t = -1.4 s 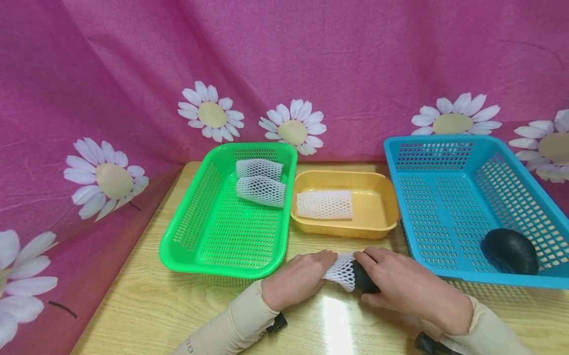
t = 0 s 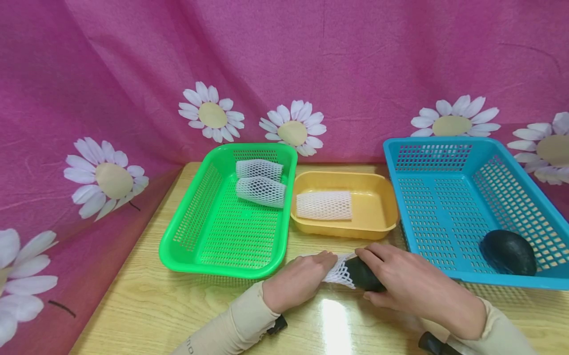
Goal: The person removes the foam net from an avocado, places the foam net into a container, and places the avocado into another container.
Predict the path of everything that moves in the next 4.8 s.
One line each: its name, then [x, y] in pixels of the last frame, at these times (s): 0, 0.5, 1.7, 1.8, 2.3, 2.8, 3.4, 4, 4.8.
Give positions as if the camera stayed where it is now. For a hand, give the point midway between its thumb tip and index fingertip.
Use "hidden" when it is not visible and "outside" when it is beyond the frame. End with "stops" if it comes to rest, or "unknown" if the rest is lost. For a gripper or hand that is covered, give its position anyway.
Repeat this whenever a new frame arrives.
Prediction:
dark avocado: [367, 274] [368, 273] [369, 286] [368, 288] stops
white foam net: [333, 270] [332, 269] [333, 268] [333, 268] [334, 265] [336, 264] [332, 254] [329, 236] [320, 207]
left hand: [331, 264] [331, 263] [327, 255] [327, 255] [330, 254] [332, 255] [330, 246] [328, 232] [319, 207]
right hand: [360, 269] [361, 267] [362, 285] [362, 289] stops

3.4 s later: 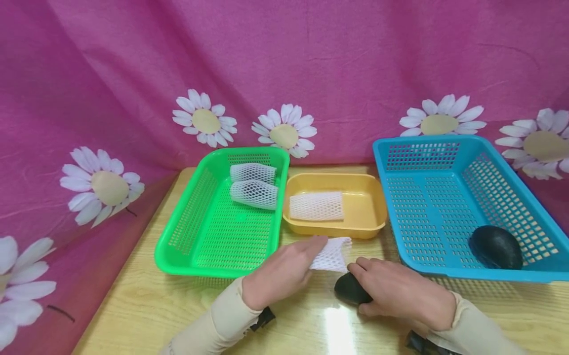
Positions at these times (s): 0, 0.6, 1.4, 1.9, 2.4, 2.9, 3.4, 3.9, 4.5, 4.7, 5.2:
white foam net: [325, 253] [321, 236] [312, 207] [312, 196] [318, 188] [322, 184] [322, 182] [323, 182] [331, 183] [331, 184] [331, 190]
left hand: [323, 246] [320, 232] [311, 208] [308, 198] [315, 188] [317, 185] [319, 184] [320, 186] [326, 187] [324, 189] [324, 191]

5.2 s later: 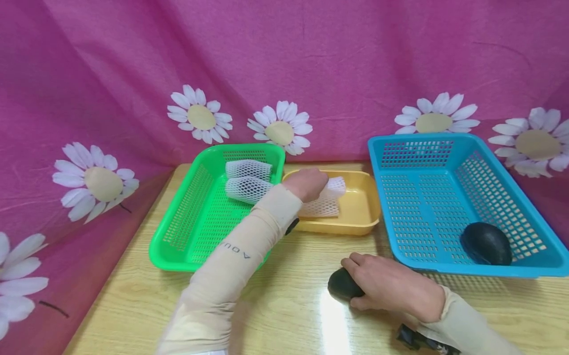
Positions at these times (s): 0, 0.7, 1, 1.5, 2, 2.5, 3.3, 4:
white foam net: [325, 187] [324, 191] [324, 195] [323, 196] [321, 195] [322, 195] [320, 195] [313, 198]
left hand: [319, 188] [319, 192] [319, 198] [321, 203] [322, 203] [327, 205] [328, 201] [320, 192]

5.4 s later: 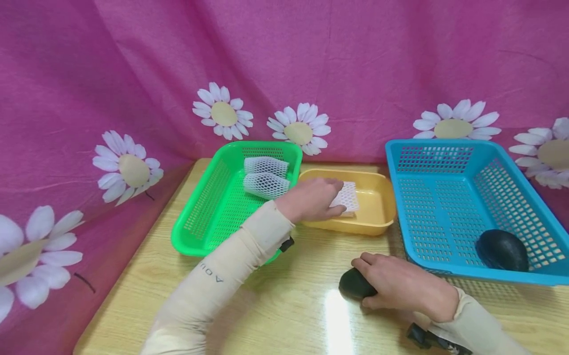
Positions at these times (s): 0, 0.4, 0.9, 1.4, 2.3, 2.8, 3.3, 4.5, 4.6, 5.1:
dark avocado: [363, 284] [361, 282] [359, 279] [357, 275] [358, 271] [358, 266] [360, 259] [385, 235] [389, 232] [401, 226]
left hand: [343, 200] [348, 208] [352, 219] [352, 229] [355, 252] [359, 252] [366, 249] [382, 229] [385, 227] [390, 221]
right hand: [357, 283] [356, 281] [355, 274] [353, 271] [355, 267] [353, 261] [358, 255] [379, 232] [383, 230] [393, 224]

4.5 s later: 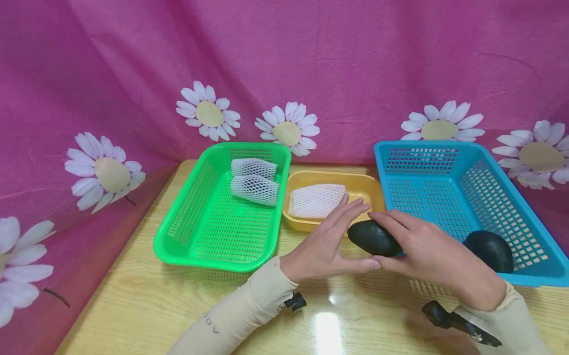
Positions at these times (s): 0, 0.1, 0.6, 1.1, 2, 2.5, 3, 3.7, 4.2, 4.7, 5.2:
dark avocado: [375, 239] [379, 236] [391, 229] [412, 222] [425, 224] [427, 230] [432, 243] [435, 247] [433, 242] [433, 247] [431, 247]
left hand: [372, 233] [374, 231] [380, 225] [386, 221] [398, 217] [402, 218] [404, 220] [405, 222] [401, 221] [394, 217] [385, 212]
right hand: [369, 236] [372, 233] [383, 227] [401, 220] [414, 224] [417, 233] [427, 242] [435, 247] [441, 237] [432, 235] [412, 229]

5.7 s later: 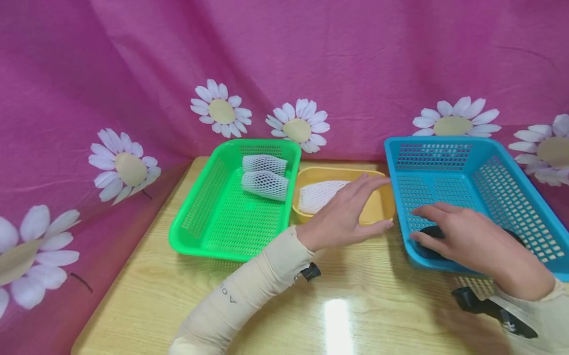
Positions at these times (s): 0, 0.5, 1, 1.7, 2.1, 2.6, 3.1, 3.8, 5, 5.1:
left hand: [389, 201] [383, 195] [365, 186] [330, 178] [308, 173] [287, 169] [279, 173] [285, 179] [280, 190] [279, 190]
right hand: [409, 224] [399, 226] [379, 223] [358, 218] [347, 218] [334, 221] [326, 220] [317, 212] [308, 209] [309, 209]

